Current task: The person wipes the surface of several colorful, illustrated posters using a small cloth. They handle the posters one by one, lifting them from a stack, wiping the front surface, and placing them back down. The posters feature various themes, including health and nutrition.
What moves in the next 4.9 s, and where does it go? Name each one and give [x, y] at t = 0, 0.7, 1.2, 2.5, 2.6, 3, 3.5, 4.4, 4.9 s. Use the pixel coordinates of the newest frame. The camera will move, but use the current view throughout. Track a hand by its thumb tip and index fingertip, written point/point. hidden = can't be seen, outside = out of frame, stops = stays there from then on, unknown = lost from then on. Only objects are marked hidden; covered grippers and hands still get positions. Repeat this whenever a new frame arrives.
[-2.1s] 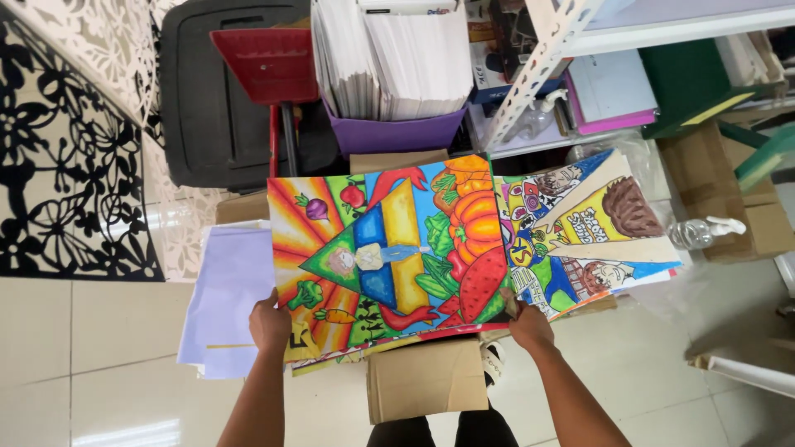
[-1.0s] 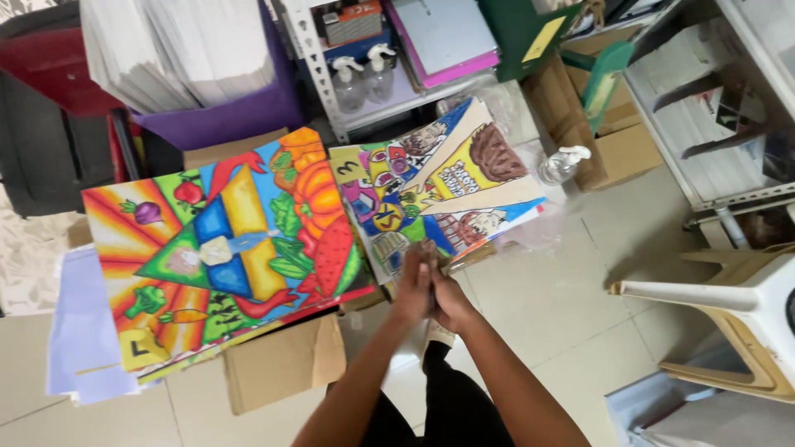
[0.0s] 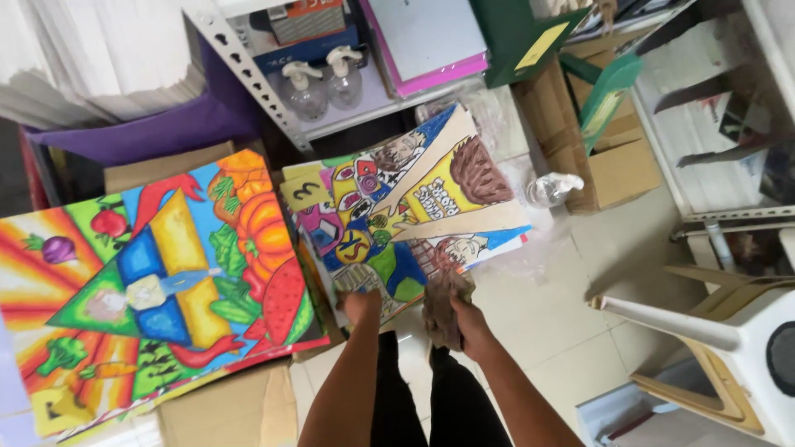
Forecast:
"Clicks" cartoon poster numbered 3: [404, 209] [421, 198] [403, 227] [409, 231] [407, 229] [418, 228] [417, 230] [415, 225] [404, 229]
small brown and pink cloth: [445, 305] [384, 259] [502, 192] [458, 150] [409, 188] [390, 166] [350, 191] [388, 273] [436, 238]
left hand: [372, 292]/[335, 291] [371, 286]/[368, 275] [364, 300]/[360, 294] [359, 307]/[356, 303] [360, 307]/[357, 303] [359, 309]/[355, 306] [359, 307]/[354, 303] [388, 319]/[382, 303] [401, 339]/[400, 325]
right hand: [455, 288]/[441, 292] [380, 274]/[383, 247] [473, 205]/[473, 190] [427, 171]/[424, 157] [395, 207]/[390, 196] [364, 183]/[361, 177] [348, 215]/[339, 203] [391, 290]/[383, 275] [439, 261]/[450, 241]

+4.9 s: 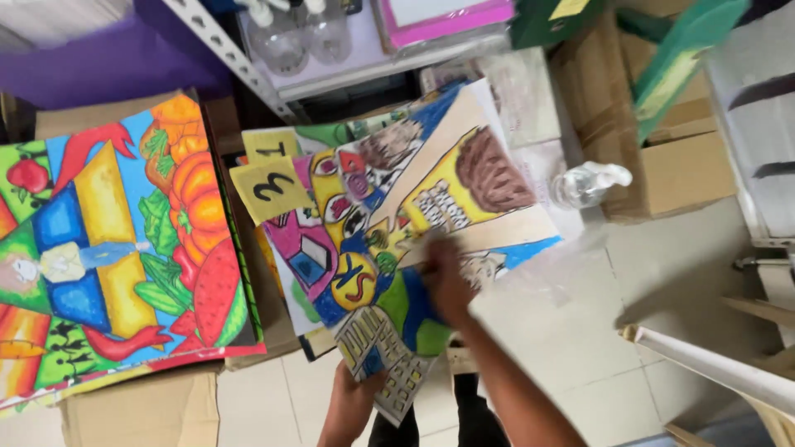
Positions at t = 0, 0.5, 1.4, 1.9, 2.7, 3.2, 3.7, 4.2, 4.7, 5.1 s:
"Clicks" cartoon poster numbered 3: [397, 236] [328, 295] [401, 159] outside [506, 403] [353, 327] [210, 313] [119, 236] [156, 214] [154, 215]
small brown and pink cloth: [437, 251] [503, 271] outside hidden outside [582, 341] [444, 307] [353, 256] [308, 265] [289, 269]
left hand: [380, 380]/[381, 361] outside outside/[236, 404] [392, 314]/[332, 280] outside outside outside outside [3, 332]/outside outside
right hand: [440, 280]/[455, 256] [491, 301]/[490, 281] outside unknown

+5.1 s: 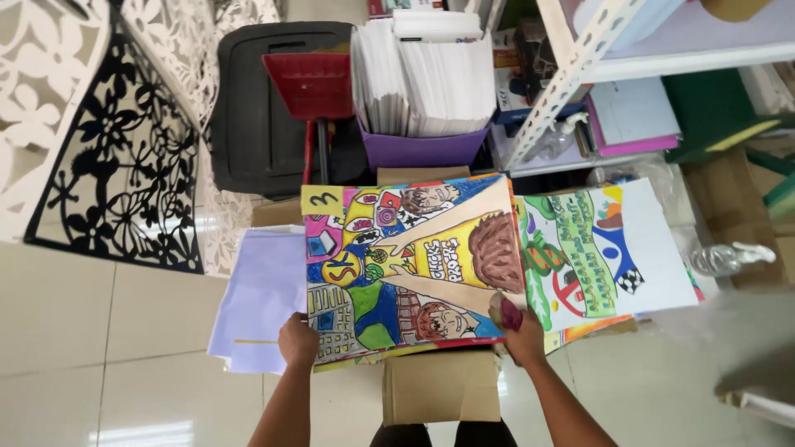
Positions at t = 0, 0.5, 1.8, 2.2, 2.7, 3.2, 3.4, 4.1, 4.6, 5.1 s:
"Clicks" cartoon poster numbered 3: [414, 264] [396, 265] [429, 283] stops
white nutrition poster numbered 1: [590, 255] [590, 255] [590, 263] [595, 267] [597, 259] [584, 274] [589, 273] [600, 277] [598, 274] [588, 277]
small brown and pink cloth: [506, 313] [499, 320] [718, 401] [701, 358] [564, 303] [679, 267] [622, 292] [530, 308] [531, 252] [574, 299]
left hand: [304, 327]/[306, 317] [294, 334]/[290, 322] [550, 353]/[533, 348] [552, 348]/[531, 355] [540, 342]/[534, 341] [528, 359]/[522, 356] [543, 363]/[535, 360] [544, 367]/[535, 362] [543, 368]/[533, 365] [535, 365]/[526, 363]
right hand: [506, 324]/[513, 314] [501, 334]/[519, 312] [734, 400]/[721, 379] [717, 355]/[714, 334] [567, 328]/[566, 296] [671, 277]/[685, 261] [619, 300]/[616, 282] [544, 325]/[530, 314] [541, 268]/[524, 263] [567, 313]/[560, 302]

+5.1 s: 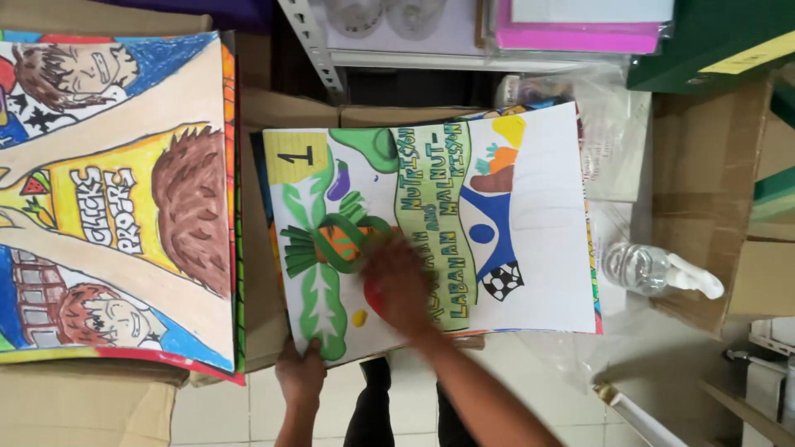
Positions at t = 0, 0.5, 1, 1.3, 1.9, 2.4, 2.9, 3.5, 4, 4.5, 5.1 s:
white nutrition poster numbered 1: [429, 230] [421, 226] [409, 217] [385, 225] [386, 217] [383, 219] [417, 229] [554, 351] [611, 187] outside outside
small brown and pink cloth: [391, 261] [562, 257] [463, 313] [471, 293] [460, 234] [528, 220] [580, 330] outside outside outside [333, 381]
left hand: [316, 341]/[310, 333] [311, 330]/[311, 328] [387, 318]/[388, 311] [436, 319]/[424, 315] [427, 323]/[426, 321] [423, 322]/[422, 319] [443, 338]/[438, 331] [570, 394]/[571, 357] [404, 332]/[396, 312] outside outside
right hand: [372, 281]/[369, 262] [549, 273]/[553, 243] [458, 325]/[444, 311] [471, 303]/[455, 278] [456, 247]/[441, 233] [520, 245]/[503, 215] [571, 351]/[572, 322] outside outside outside [414, 411]/[335, 375]

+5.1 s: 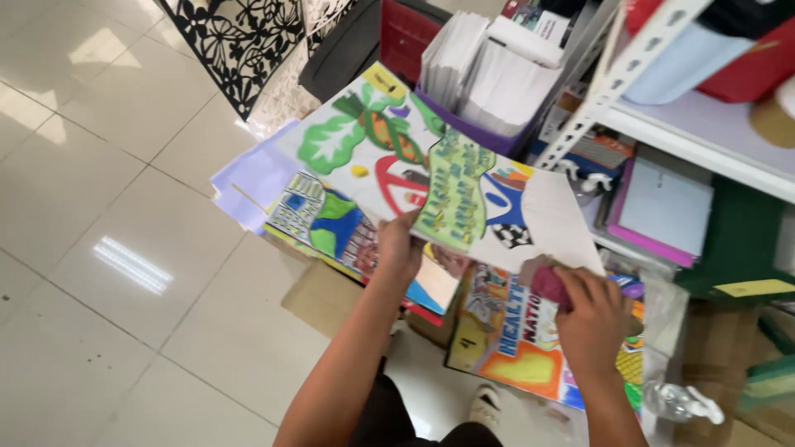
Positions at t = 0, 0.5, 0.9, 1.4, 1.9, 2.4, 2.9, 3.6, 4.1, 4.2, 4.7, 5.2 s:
white nutrition poster numbered 1: [447, 186] [391, 113] [374, 113] [379, 94] [382, 101] [383, 127] [387, 205] [384, 208] stops
"Healthy Nation" poster numbered 4: [540, 333] [540, 333] [540, 333] [540, 333] [540, 333] [540, 333] [540, 333] [540, 333] [540, 333] [540, 333] [552, 319] [544, 319]
small brown and pink cloth: [547, 281] [493, 213] [477, 193] [507, 154] [508, 160] [487, 210] [425, 323] [426, 323] [463, 315] [487, 306] [603, 382] [580, 384]
left hand: [417, 210]/[416, 203] [354, 109]/[357, 104] [335, 102]/[348, 105] [347, 71]/[357, 76] [345, 84]/[355, 84] [342, 141]/[351, 138] [335, 250]/[336, 247] [333, 247]/[329, 247] [438, 277]/[429, 264] [474, 301]/[467, 295] [469, 349]/[448, 325] [467, 343]/[451, 329]
right hand: [568, 307]/[558, 271] [507, 235]/[502, 204] [489, 205]/[486, 182] [517, 164]/[516, 144] [516, 172]/[516, 149] [496, 216]/[495, 196] [439, 329]/[431, 320] [439, 336]/[435, 318] [462, 319]/[477, 292] [483, 325]/[492, 293] [601, 397]/[606, 371] [573, 396]/[576, 375]

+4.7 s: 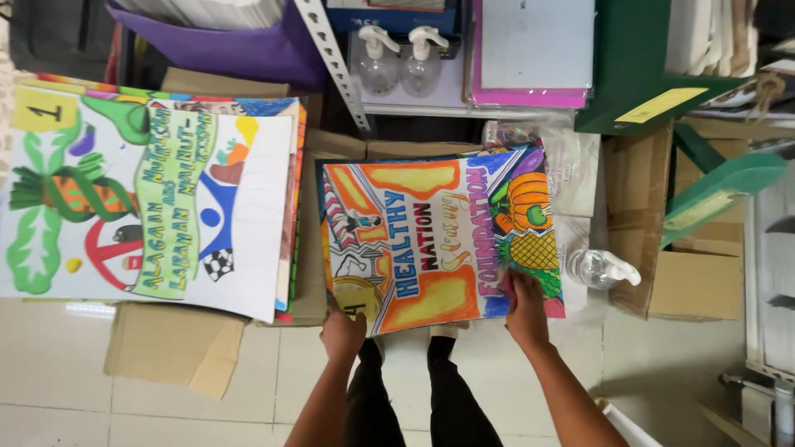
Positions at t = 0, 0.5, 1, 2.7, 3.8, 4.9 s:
"Healthy Nation" poster numbered 4: [441, 238] [434, 240] [435, 245] [437, 257] stops
small brown and pink cloth: [512, 283] [496, 285] [357, 295] [459, 219] [530, 285] [358, 330]
left hand: [361, 313]/[331, 297] [356, 309]/[335, 300] [345, 319]/[344, 302] [347, 327]/[347, 327] [362, 318]/[360, 313] [328, 309]/[319, 286]
right hand: [512, 299]/[512, 271] [492, 300]/[490, 278] [359, 309]/[352, 293] [490, 238]/[487, 222] [515, 293]/[544, 278] [361, 350]/[353, 323]

